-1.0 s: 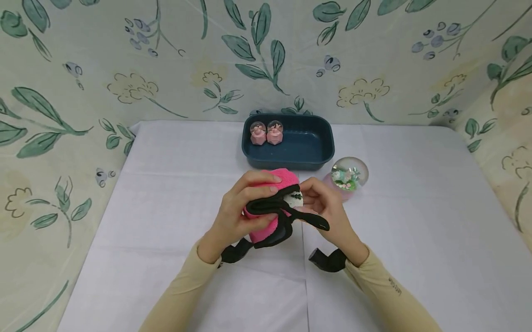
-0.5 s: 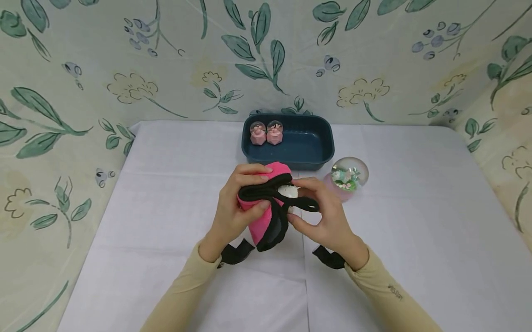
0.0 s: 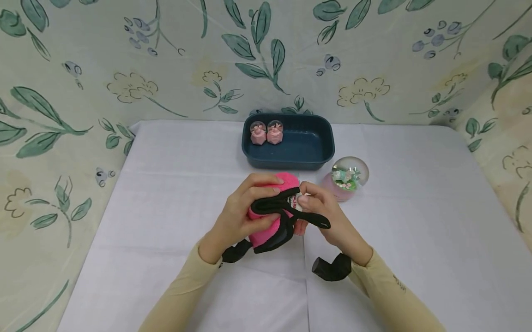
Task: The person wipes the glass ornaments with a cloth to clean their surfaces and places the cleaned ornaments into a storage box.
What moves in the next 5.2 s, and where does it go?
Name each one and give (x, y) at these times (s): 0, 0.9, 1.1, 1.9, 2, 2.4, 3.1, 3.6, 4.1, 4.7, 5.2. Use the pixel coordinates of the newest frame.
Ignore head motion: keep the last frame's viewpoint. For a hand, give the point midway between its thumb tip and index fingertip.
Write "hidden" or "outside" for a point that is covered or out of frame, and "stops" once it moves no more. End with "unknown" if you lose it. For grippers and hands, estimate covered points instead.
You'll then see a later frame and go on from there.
pink cloth with black trim: (273, 211) (273, 211) (269, 208) (271, 212) (272, 211) (270, 207) (270, 205) (271, 209) (265, 198) (266, 196) (272, 200)
small Santa snow globe with white base: (292, 202) (291, 201) (288, 197) (292, 202) (293, 201) (290, 197) (290, 200) (292, 201) (295, 190) (307, 181) (303, 187)
left hand: (282, 202) (281, 202) (276, 198) (279, 203) (282, 206) (276, 196) (280, 204) (281, 203) (265, 187) (266, 182) (278, 186)
right hand: (302, 203) (299, 200) (297, 197) (301, 206) (302, 205) (301, 199) (299, 201) (296, 201) (309, 191) (314, 178) (307, 188)

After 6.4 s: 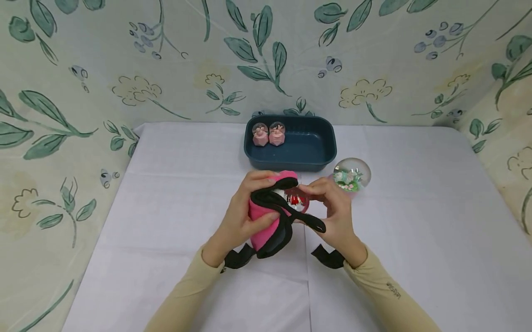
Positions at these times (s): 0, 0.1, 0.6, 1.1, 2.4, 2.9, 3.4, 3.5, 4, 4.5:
left hand: (281, 198) (281, 200) (277, 190) (278, 191) (279, 197) (267, 182) (275, 194) (277, 199) (266, 186) (279, 200)

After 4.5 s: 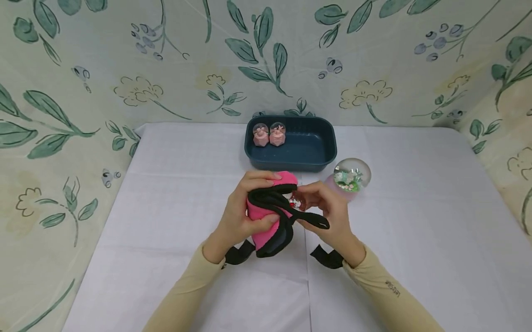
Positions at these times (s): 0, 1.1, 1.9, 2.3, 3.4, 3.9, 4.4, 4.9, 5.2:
pink cloth with black trim: (271, 211) (270, 211) (271, 205) (274, 207) (263, 201) (257, 202) stops
small Santa snow globe with white base: (293, 201) (290, 201) (292, 197) (296, 194) (301, 183) (301, 159) (302, 133) (299, 129) (298, 129)
left hand: (279, 199) (275, 199) (278, 201) (280, 205) (262, 194) (255, 193) (257, 191) stops
right hand: (300, 201) (299, 205) (299, 194) (302, 193) (311, 174) (307, 151) (307, 123) (304, 119) (302, 120)

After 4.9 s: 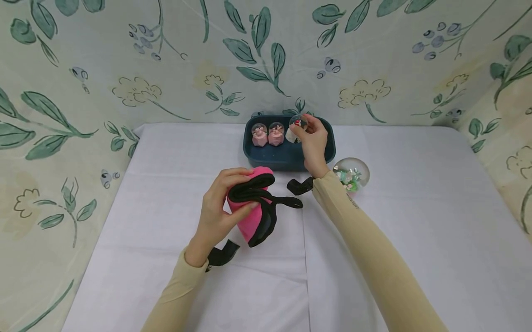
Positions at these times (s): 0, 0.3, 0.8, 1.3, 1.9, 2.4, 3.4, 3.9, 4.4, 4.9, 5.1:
right hand: (303, 119) (300, 120) (300, 124) (298, 127) (298, 126) (308, 121) (387, 150) (356, 181) (348, 183) (350, 183) (354, 177)

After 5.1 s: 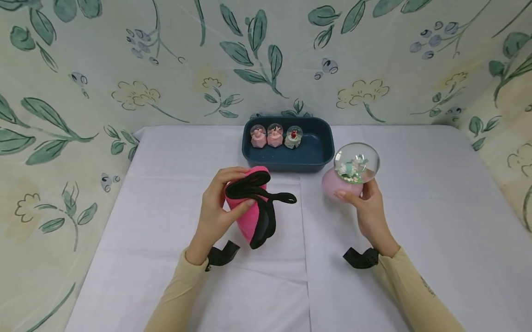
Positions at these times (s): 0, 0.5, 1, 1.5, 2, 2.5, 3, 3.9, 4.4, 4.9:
pink cloth with black trim: (253, 203) (253, 203) (253, 201) (257, 192) (268, 192) (271, 193) (277, 196) (273, 203) (265, 198) (273, 202)
large snow globe with pink base: (351, 172) (344, 178) (324, 184) (307, 192) (303, 196) (304, 193) (304, 199) (297, 204) (290, 202) (294, 203)
left hand: (253, 188) (252, 187) (248, 187) (257, 170) (273, 168) (283, 179) (294, 198) (289, 194) (280, 186) (289, 206)
right hand: (352, 178) (347, 182) (340, 183) (322, 190) (316, 200) (320, 199) (316, 196) (308, 203) (307, 214) (309, 202)

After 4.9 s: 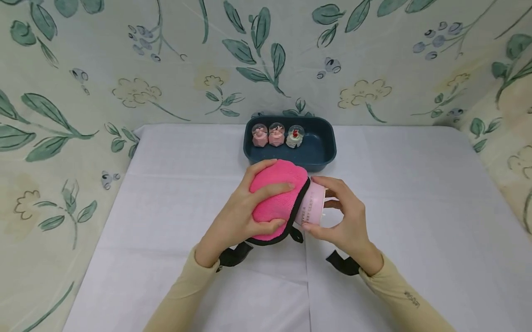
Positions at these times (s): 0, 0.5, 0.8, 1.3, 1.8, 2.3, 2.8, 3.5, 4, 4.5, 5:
pink cloth with black trim: (277, 201) (271, 198) (273, 199) (268, 197) (277, 200) (267, 199) (276, 200) (269, 200) (262, 197) (273, 196) (269, 196)
large snow globe with pink base: (300, 202) (295, 201) (297, 201) (293, 195) (300, 199) (292, 197) (303, 203) (293, 202) (287, 199) (295, 202) (292, 197)
left hand: (293, 205) (286, 202) (288, 206) (283, 202) (291, 206) (281, 202) (289, 211) (282, 206) (277, 203) (286, 205) (281, 199)
right hand: (313, 201) (313, 209) (315, 203) (311, 198) (316, 198) (310, 200) (315, 194) (308, 203) (302, 203) (310, 197) (303, 201)

